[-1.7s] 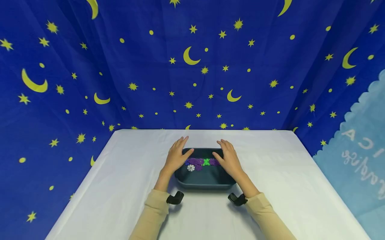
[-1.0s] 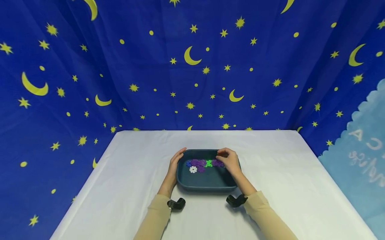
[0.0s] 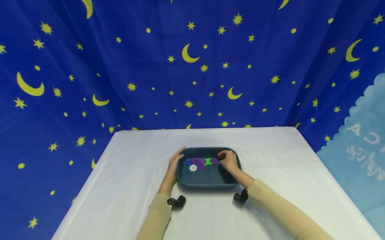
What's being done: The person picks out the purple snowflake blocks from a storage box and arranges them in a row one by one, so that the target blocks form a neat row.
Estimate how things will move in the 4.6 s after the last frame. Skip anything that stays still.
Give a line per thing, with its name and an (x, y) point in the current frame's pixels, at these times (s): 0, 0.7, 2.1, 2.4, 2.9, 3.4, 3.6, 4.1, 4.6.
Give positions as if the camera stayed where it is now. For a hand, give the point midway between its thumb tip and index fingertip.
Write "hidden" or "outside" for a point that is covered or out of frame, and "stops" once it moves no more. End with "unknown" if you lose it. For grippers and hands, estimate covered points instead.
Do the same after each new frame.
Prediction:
purple snowflake block: (218, 161) (217, 162) (216, 158) (218, 155) (229, 148) (242, 148) (242, 150) (243, 157) (243, 160)
right hand: (218, 160) (215, 163) (212, 156) (214, 154) (223, 148) (236, 148) (236, 150) (238, 156) (239, 159)

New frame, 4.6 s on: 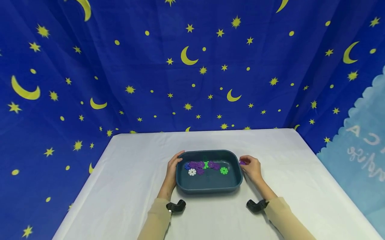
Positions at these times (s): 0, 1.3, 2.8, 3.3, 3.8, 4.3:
right hand: (239, 162) (222, 149) (211, 163) stops

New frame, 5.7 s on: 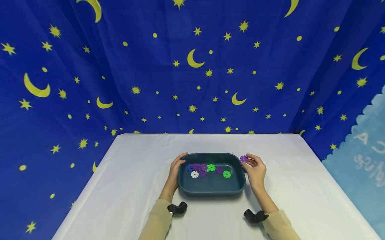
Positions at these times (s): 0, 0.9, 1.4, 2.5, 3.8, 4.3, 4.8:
purple snowflake block: (244, 159) (252, 165) stops
right hand: (243, 159) (251, 165) (252, 167) (249, 155) (220, 167) (219, 170) (218, 170)

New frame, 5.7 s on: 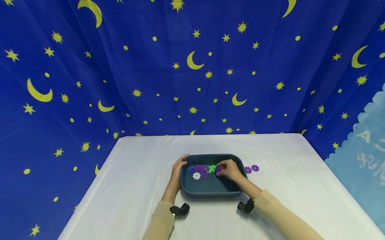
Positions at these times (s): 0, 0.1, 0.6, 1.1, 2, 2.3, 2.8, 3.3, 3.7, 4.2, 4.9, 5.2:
purple snowflake block: (218, 170) (218, 170) (222, 163) (241, 159) (261, 162) (263, 165) (265, 167) stops
right hand: (216, 171) (216, 170) (220, 163) (239, 159) (260, 162) (263, 163) (264, 167) (264, 168) (268, 163) (258, 156) (228, 154) (218, 153)

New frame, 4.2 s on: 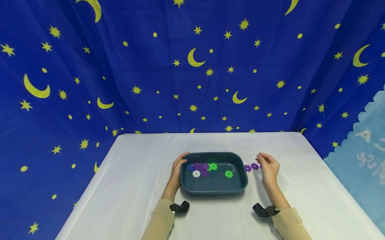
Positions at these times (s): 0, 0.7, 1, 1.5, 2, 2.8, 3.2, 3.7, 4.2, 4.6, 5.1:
purple snowflake block: (205, 167) (205, 167) (205, 167) (205, 167) (205, 167) (205, 167) (205, 168) (204, 167) (206, 161) (213, 158) (223, 157)
right hand: (258, 154) (228, 152) (218, 151) (206, 153) (203, 164) (203, 166) (203, 168) (202, 168) (204, 163) (210, 158) (221, 157)

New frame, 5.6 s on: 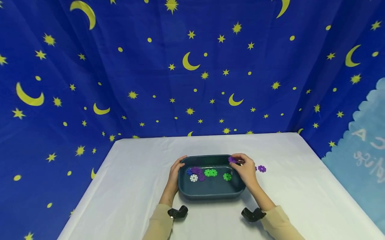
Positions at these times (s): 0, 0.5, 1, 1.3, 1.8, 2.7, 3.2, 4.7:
purple snowflake block: (232, 160) (248, 158) (257, 158) (263, 159) (269, 162) (270, 166) stops
right hand: (230, 160) (246, 158) (256, 158) (261, 158) (267, 161) (269, 166) (269, 165) (241, 152)

